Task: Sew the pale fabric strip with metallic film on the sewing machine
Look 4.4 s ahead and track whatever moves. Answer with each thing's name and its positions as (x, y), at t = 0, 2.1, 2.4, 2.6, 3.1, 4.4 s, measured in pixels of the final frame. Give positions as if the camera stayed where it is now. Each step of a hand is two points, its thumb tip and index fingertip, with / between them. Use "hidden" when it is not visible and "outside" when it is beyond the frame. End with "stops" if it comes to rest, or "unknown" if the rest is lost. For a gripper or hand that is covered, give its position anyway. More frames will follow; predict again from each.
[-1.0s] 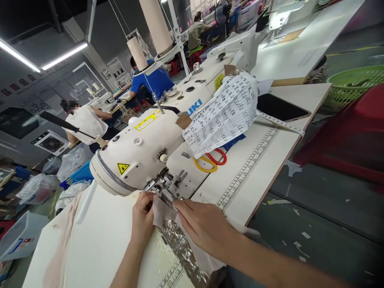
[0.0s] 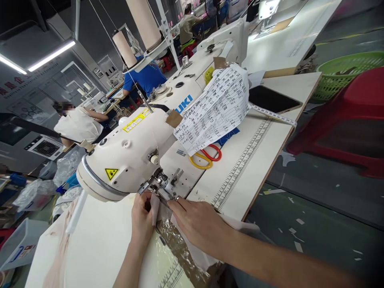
wooden-handled awl: (167, 203) hidden (217, 244) (204, 235) (195, 230) (175, 218)
pale pink fabric piece: (182, 230) (196, 233) (204, 246) (205, 254) (198, 255) (184, 246)
left hand: (156, 197)/(155, 200) (152, 217)/(162, 199) (156, 216)/(164, 198) (154, 212)/(162, 197) stops

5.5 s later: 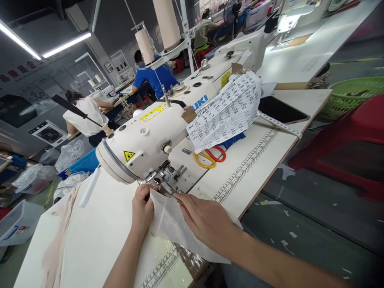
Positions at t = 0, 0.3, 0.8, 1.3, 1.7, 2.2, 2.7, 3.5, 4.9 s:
wooden-handled awl: (178, 200) (174, 197) (173, 196) (170, 195) (170, 193) (199, 229) (207, 236) (200, 228) (183, 219)
pale pink fabric piece: (174, 222) (172, 220) (171, 221) (171, 219) (170, 218) (185, 235) (189, 237) (189, 231) (174, 219)
left hand: (156, 189)/(159, 191) (156, 189)/(159, 191) (155, 189)/(159, 190) (155, 191)/(157, 189) (154, 193)/(156, 191) (156, 199)/(166, 192) (163, 205)/(168, 191) (168, 211)/(170, 192) (154, 202)/(160, 188)
right hand: (185, 206)/(177, 199) (182, 204)/(175, 197) (183, 203)/(174, 197) (182, 205)/(173, 198) (183, 204)/(174, 199) (210, 233)/(195, 229) (228, 240)/(204, 234) (220, 233)/(199, 223) (199, 225)/(185, 221)

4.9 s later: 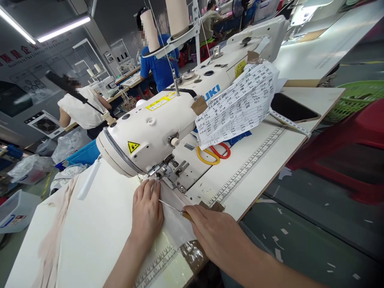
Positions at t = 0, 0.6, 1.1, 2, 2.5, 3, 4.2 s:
wooden-handled awl: (185, 214) (201, 213) (208, 206) (207, 204) (188, 217) (174, 200) (169, 211)
pale pink fabric piece: (175, 214) (183, 211) (184, 208) (181, 204) (170, 194) (156, 183) (125, 171)
left hand: (155, 197)/(162, 183) (170, 205)/(172, 191) (168, 209)/(172, 191) (171, 206)/(173, 189) (164, 197)/(166, 184) (161, 200)/(166, 185) outside
right hand: (201, 221)/(187, 216) (213, 220)/(201, 222) (216, 212)/(205, 210) (213, 210)/(201, 200) (186, 214)/(176, 213) (180, 207)/(172, 205) (176, 220)/(163, 200)

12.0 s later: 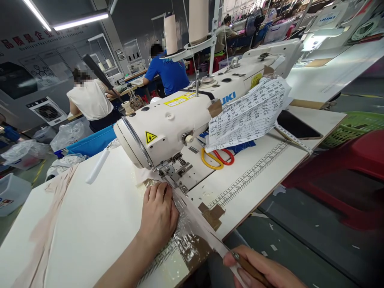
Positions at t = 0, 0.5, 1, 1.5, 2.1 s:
pale pink fabric piece: (193, 220) (194, 221) (188, 215) stops
left hand: (170, 201)/(174, 189) (165, 194)/(168, 183) (160, 182)/(163, 182) (163, 182)/(164, 184) (163, 182)/(163, 186)

